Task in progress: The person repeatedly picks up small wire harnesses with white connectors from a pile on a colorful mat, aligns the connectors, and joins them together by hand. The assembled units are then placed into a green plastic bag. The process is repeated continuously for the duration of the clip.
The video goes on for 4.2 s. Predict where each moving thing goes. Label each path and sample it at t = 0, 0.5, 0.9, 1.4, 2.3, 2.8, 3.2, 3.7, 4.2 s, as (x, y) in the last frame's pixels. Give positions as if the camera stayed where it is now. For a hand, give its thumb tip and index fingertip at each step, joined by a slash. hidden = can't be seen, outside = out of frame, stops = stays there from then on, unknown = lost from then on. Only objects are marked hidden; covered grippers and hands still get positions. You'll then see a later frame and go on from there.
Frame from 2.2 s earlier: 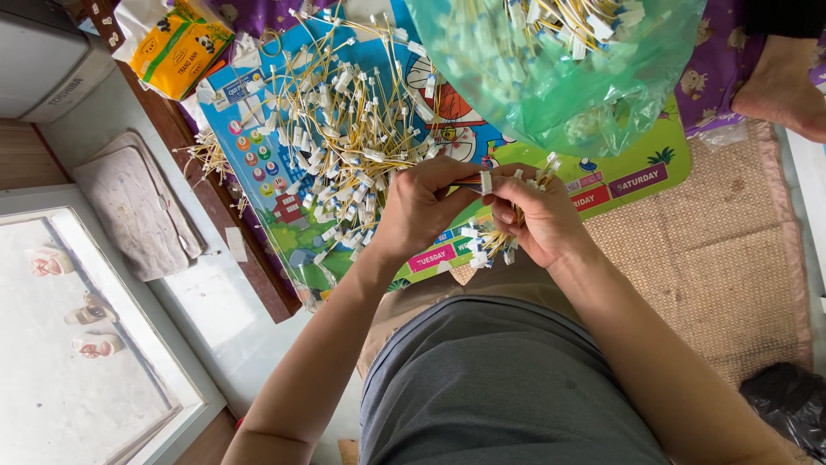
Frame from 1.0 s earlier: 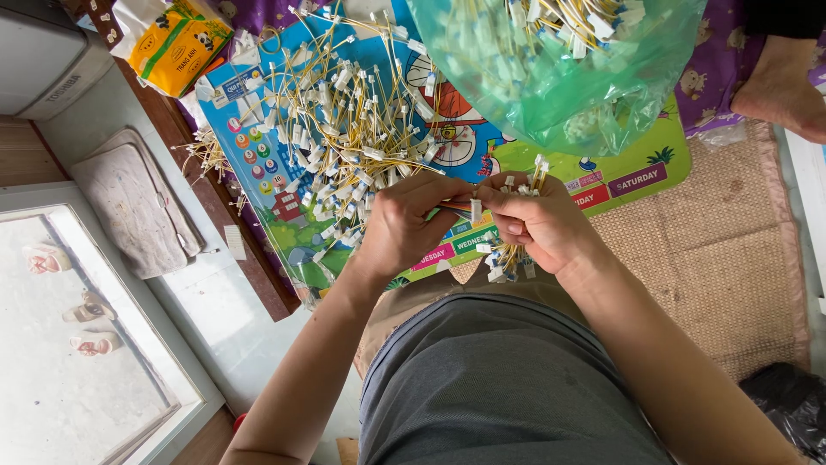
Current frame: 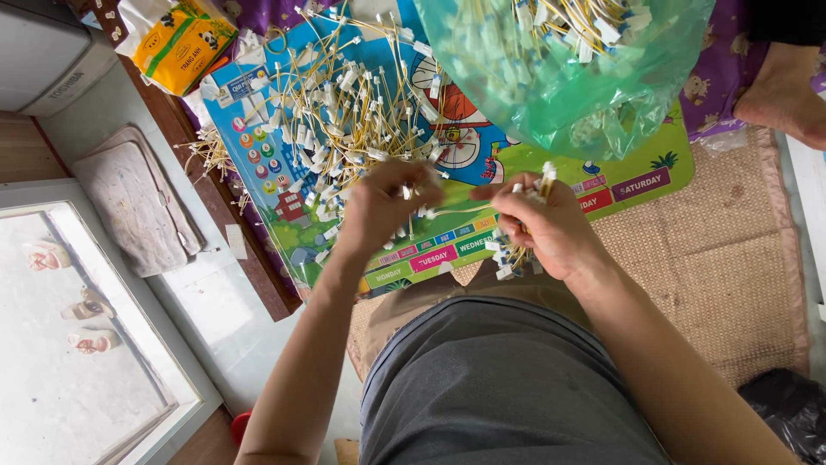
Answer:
bundle of yellow wires with white connectors: (524, 225) (539, 212) (495, 218) (488, 220) (546, 237) (525, 224) (502, 226) (512, 229) (511, 233)
multicolored wire harness with white connector: (421, 186) (381, 131) (375, 140) (284, 128) (465, 121) (489, 162) (472, 185) (468, 197) (459, 199)
left hand: (441, 191)/(432, 171) (390, 139)/(397, 122) (390, 147)/(390, 134) (290, 139)/(308, 122) (472, 136)/(477, 129) (489, 170)/(493, 167) (473, 188)/(473, 180) (471, 195)/(481, 182) (463, 202)/(471, 185)
right hand: (497, 200)/(495, 205) (518, 172)/(517, 165) (462, 184)/(451, 167) (462, 186)/(444, 154) (510, 217)/(513, 218) (506, 178)/(500, 178) (485, 192)/(479, 188) (485, 190)/(478, 194) (483, 196)/(474, 200)

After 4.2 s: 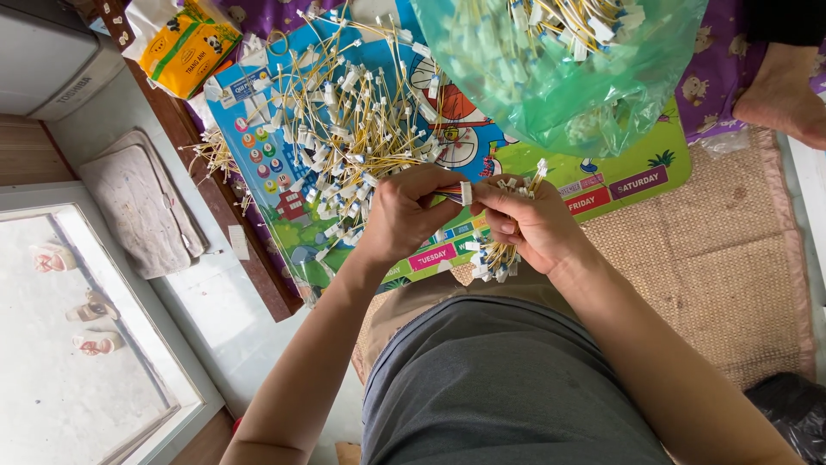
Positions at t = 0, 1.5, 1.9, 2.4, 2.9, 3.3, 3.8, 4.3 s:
bundle of yellow wires with white connectors: (507, 227) (512, 221) (526, 210) (537, 200) (524, 205) (530, 217) (528, 214) (506, 213)
multicolored wire harness with white connector: (456, 194) (460, 203) (320, 141) (369, 138) (454, 190) (443, 133) (467, 121) (459, 171)
left hand: (459, 197)/(467, 180) (470, 204)/(476, 187) (334, 139)/(335, 140) (370, 139)/(377, 130) (457, 192)/(466, 181) (453, 138)/(458, 131) (470, 134)/(468, 129) (462, 174)/(473, 160)
right hand: (480, 191)/(471, 195) (475, 200)/(470, 204) (507, 167)/(516, 172) (530, 144)/(511, 154) (490, 182)/(488, 177) (502, 197)/(490, 191) (499, 181)/(491, 178) (483, 178)/(471, 174)

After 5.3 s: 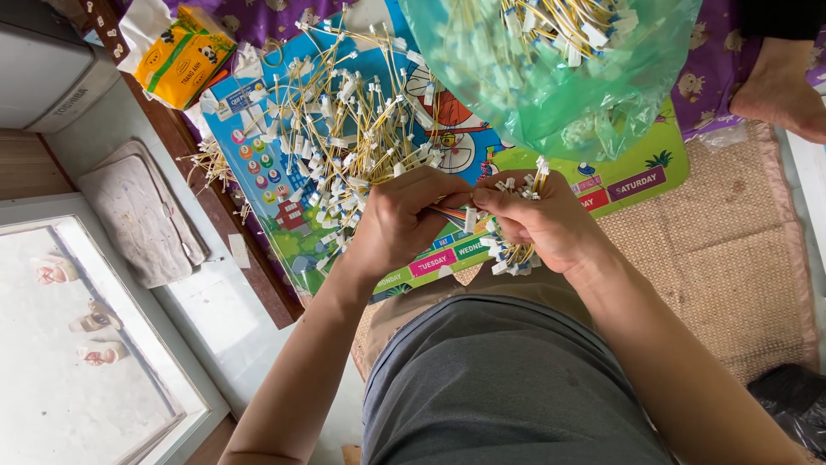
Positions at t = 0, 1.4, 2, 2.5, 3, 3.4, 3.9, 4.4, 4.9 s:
bundle of yellow wires with white connectors: (519, 222) (533, 211) (504, 207) (525, 218) (507, 219) (497, 231) (509, 218) stops
multicolored wire harness with white connector: (460, 216) (359, 163) (428, 192) (461, 119) (469, 171) (446, 188) (441, 186) (453, 203) (452, 213)
left hand: (461, 199)/(470, 193) (365, 160)/(366, 147) (425, 190)/(438, 178) (470, 132)/(464, 138) (465, 175)/(477, 164) (447, 197)/(458, 183) (449, 201)/(452, 184) (449, 203)/(462, 189) (459, 213)/(468, 193)
right hand: (483, 197)/(472, 195) (533, 151)/(524, 170) (464, 190)/(461, 184) (495, 189)/(493, 183) (486, 178)/(478, 186) (471, 192)/(457, 193) (467, 199)/(464, 180) (466, 199)/(461, 201) (472, 210)/(466, 208)

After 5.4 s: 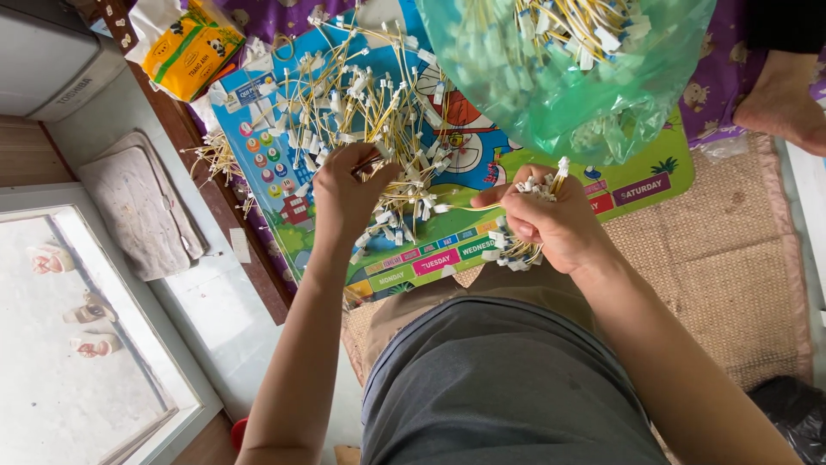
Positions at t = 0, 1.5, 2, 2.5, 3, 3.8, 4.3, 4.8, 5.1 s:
bundle of yellow wires with white connectors: (528, 220) (515, 213) (517, 205) (507, 208) (518, 217) (517, 220) (522, 222) (554, 205) (547, 211)
multicolored wire harness with white connector: (374, 159) (466, 133) (480, 145) (463, 173) (461, 186) (466, 198) (469, 204) (392, 178) (406, 178)
left hand: (396, 166)/(381, 155) (466, 141)/(458, 134) (474, 154)/(483, 148) (466, 172)/(478, 159) (465, 185)/(477, 168) (466, 189)/(479, 176) (476, 202)/(487, 186) (401, 185)/(396, 172) (408, 175)/(408, 167)
right hand: (499, 195)/(504, 203) (487, 188)/(488, 175) (489, 169)/(490, 167) (477, 173)/(475, 173) (484, 181)/(477, 181) (489, 187)/(483, 191) (485, 196)/(472, 190) (534, 167)/(534, 167) (543, 162)/(542, 160)

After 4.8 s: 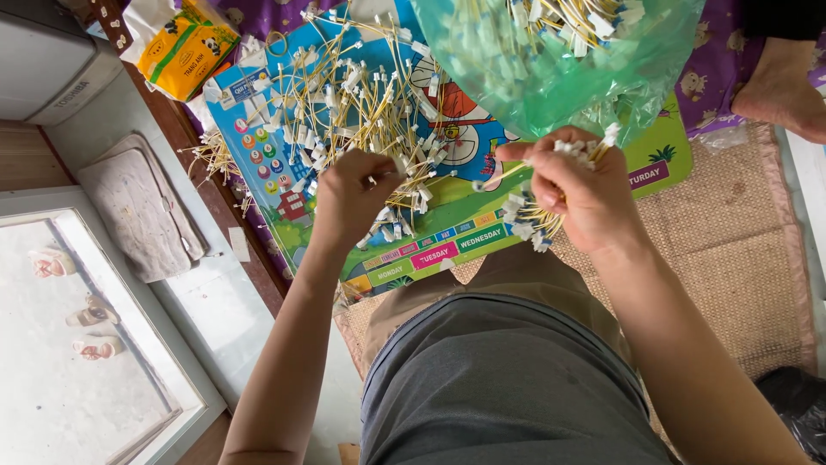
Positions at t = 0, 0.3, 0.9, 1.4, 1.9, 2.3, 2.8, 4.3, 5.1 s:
bundle of yellow wires with white connectors: (552, 191) (546, 199) (491, 205) (521, 211) (511, 207) (499, 199) (507, 199) (530, 193) (499, 207)
multicolored wire harness with white connector: (390, 169) (404, 170) (430, 197) (445, 179) (461, 160) (474, 144) (459, 167) (400, 162) (432, 197)
left hand: (399, 176)/(394, 163) (406, 167)/(406, 159) (428, 188)/(434, 186) (454, 126)/(456, 131) (451, 124)/(454, 129) (468, 154)/(471, 146) (466, 163)/(476, 153) (422, 182)/(411, 157) (427, 195)/(430, 191)
right hand: (532, 153)/(532, 153) (541, 149)/(540, 147) (455, 176)/(451, 176) (488, 179)/(486, 171) (481, 164)/(481, 169) (475, 167)/(475, 175) (474, 173)/(472, 169) (498, 165)/(498, 169) (458, 183)/(459, 183)

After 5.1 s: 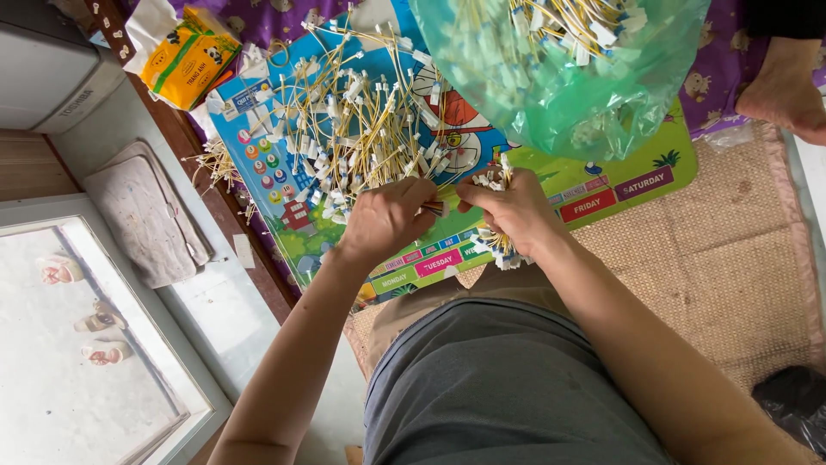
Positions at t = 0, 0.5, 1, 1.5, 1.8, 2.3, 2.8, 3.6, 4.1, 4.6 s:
bundle of yellow wires with white connectors: (499, 216) (518, 225) (517, 228) (526, 228) (517, 218) (510, 211) (512, 212) (522, 208) (552, 195) (554, 192)
multicolored wire harness with white connector: (432, 205) (461, 176) (487, 150) (489, 143) (482, 145) (471, 176) (450, 178) (465, 192) (405, 178) (385, 165)
left hand: (428, 203)/(430, 199) (455, 142)/(458, 149) (477, 151)/(483, 148) (478, 147)/(479, 144) (475, 149)/(490, 148) (473, 174)/(488, 158) (454, 185)/(467, 167) (476, 196)/(485, 175) (424, 183)/(420, 169) (386, 167)/(392, 158)
right hand: (458, 192)/(460, 191) (485, 201)/(482, 193) (491, 195)/(488, 189) (502, 191)/(497, 186) (499, 172)/(490, 174) (491, 177)/(484, 181) (474, 179)/(465, 182) (476, 184)/(469, 183) (537, 160)/(547, 165) (543, 139)/(525, 142)

